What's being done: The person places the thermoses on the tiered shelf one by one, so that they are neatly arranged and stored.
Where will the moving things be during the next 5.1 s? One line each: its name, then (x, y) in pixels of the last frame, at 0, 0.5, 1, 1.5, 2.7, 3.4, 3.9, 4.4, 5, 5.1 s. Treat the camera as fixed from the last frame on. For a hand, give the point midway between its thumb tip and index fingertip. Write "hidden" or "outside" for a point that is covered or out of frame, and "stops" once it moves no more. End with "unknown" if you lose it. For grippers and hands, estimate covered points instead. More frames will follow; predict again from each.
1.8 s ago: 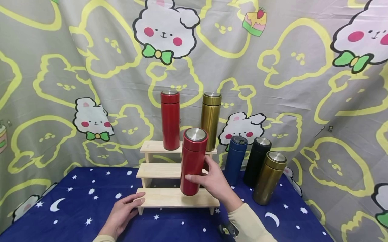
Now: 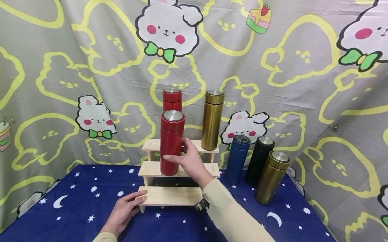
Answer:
right hand: (168, 148) (166, 146) (166, 147) (167, 146) (185, 154) (204, 163) (213, 168) (224, 171) (240, 177) (242, 177)

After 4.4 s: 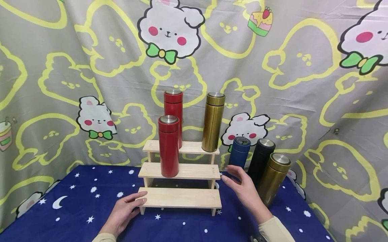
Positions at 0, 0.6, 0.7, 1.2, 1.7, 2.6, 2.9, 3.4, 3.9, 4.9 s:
right hand: (225, 173) (240, 179) (243, 179) (254, 183) (263, 187) (286, 187) (285, 186) (282, 183) (279, 181) (274, 183)

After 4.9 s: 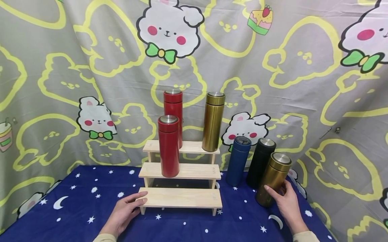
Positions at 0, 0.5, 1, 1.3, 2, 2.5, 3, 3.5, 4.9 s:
gold thermos: (274, 179) (273, 179) (270, 178) (268, 176) (258, 170) (253, 170) (248, 168) (241, 165) (239, 157)
right hand: (275, 183) (274, 183) (272, 181) (269, 179) (257, 174) (253, 172) (248, 170) (242, 166) (240, 159)

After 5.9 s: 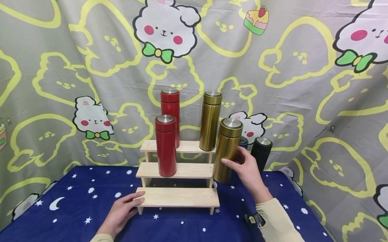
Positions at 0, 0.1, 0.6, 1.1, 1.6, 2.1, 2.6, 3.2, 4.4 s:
gold thermos: (227, 151) (226, 149) (220, 145) (214, 145) stops
right hand: (227, 153) (226, 153) (221, 147) (215, 146) (212, 145) (212, 146) (213, 147) (221, 154) (238, 166)

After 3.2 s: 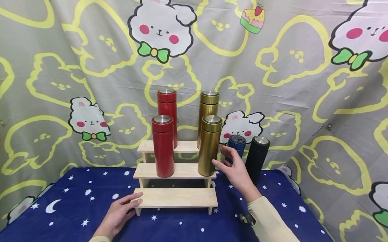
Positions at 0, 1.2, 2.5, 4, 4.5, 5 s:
blue thermos: (236, 148) (236, 148) (232, 159) (232, 159) (232, 161) (233, 165)
right hand: (219, 154) (236, 166) (240, 160) (236, 159) (236, 161) (237, 163)

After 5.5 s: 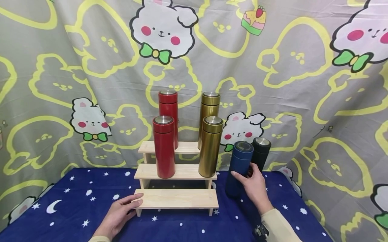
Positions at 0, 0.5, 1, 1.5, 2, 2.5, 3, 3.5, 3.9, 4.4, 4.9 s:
blue thermos: (239, 169) (242, 172) (243, 176) (241, 178) (240, 178) (234, 178) (226, 176) (220, 175) (213, 174) (205, 175) (199, 176)
right hand: (241, 167) (245, 170) (244, 173) (242, 175) (240, 175) (234, 176) (227, 175) (220, 175) (214, 174) (205, 174) (199, 175)

